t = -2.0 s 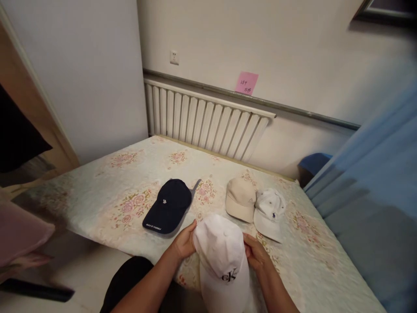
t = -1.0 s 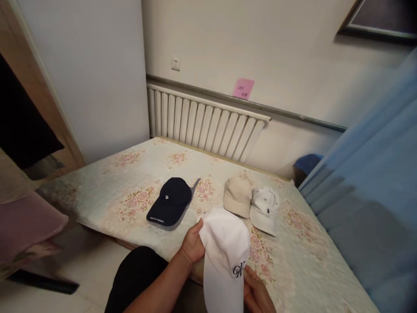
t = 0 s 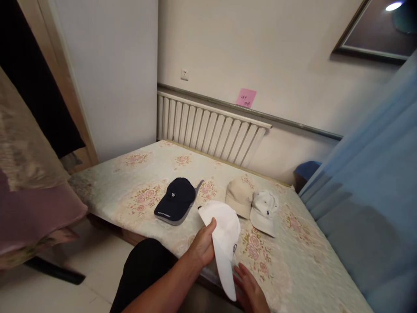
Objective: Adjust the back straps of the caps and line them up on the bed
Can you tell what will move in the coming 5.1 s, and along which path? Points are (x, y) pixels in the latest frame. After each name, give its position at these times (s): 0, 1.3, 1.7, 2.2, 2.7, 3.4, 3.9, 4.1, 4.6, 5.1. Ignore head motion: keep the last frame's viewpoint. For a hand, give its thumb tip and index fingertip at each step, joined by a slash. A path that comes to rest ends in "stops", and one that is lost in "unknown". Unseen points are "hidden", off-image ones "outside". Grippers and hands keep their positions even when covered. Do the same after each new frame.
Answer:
white cap with black CK logo: (223, 235) (224, 217) (224, 216) (228, 217) (233, 219) (234, 221) (226, 218) (228, 219) (237, 224) (233, 219)
left hand: (217, 218)/(227, 219) (221, 215)/(231, 211) (224, 218)/(232, 213) (226, 218)/(235, 212) (236, 229)/(238, 211) (231, 218)/(234, 207) (239, 224)/(243, 218) (242, 231)/(248, 230) (212, 212)/(222, 211) (212, 200)/(217, 196)
right hand: (244, 275)/(239, 264) (232, 255)/(238, 239) (232, 243)/(234, 230) (233, 243)/(239, 229) (236, 239)/(236, 226) (237, 238)/(241, 223) (239, 234)/(243, 216) (244, 231)/(245, 215) (257, 239)/(257, 222) (260, 243)/(261, 225)

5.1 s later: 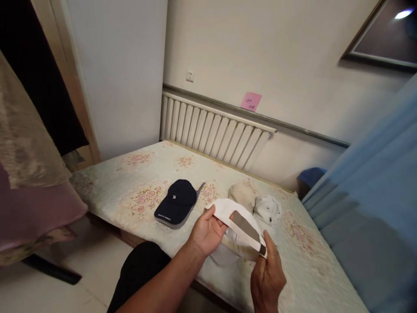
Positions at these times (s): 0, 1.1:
white cap with black CK logo: (237, 226) (243, 234)
left hand: (216, 205)/(221, 201) (229, 226)/(242, 224)
right hand: (265, 253)/(267, 234) (247, 248)/(242, 234)

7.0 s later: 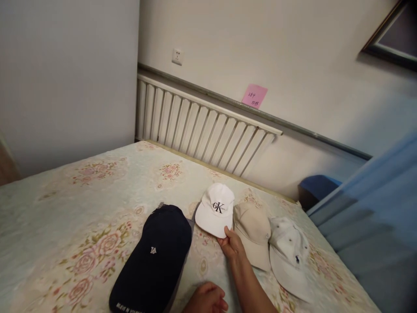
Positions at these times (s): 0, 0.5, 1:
white cap with black CK logo: (216, 210) (216, 217) (216, 218)
right hand: (224, 225)/(225, 221) (225, 234)/(227, 235) (223, 237)/(226, 233)

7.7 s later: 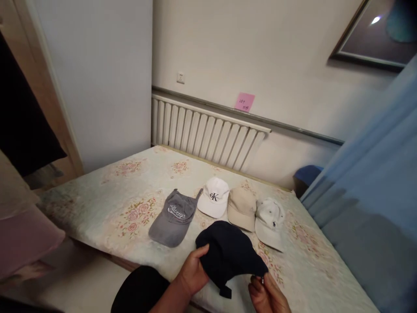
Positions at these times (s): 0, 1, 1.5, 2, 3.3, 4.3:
navy baseball cap: (229, 253) (260, 258) (258, 253) stops
left hand: (210, 246)/(219, 244) (237, 251)/(240, 252) (244, 259)/(246, 259) (256, 270)/(259, 271) (253, 272)/(251, 271) (244, 283)/(253, 282)
right hand: (264, 274)/(263, 272) (288, 264)/(285, 262) (281, 266)/(275, 265) (283, 267)/(285, 279) (281, 273)/(282, 276) (283, 273)/(285, 275)

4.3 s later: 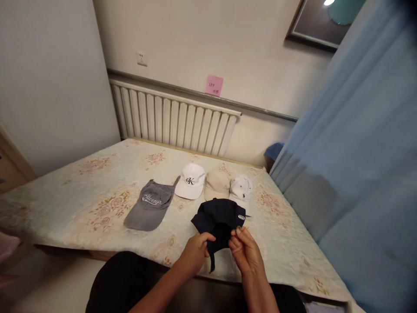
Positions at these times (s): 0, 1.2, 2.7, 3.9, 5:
left hand: (208, 244)/(216, 242) (206, 240)/(205, 239) (213, 237)/(210, 236) (224, 241)/(227, 246) (228, 242)/(233, 244)
right hand: (236, 229)/(239, 231) (242, 230)/(247, 230) (235, 230)/(238, 228) (236, 233)/(238, 230) (236, 232)/(240, 232)

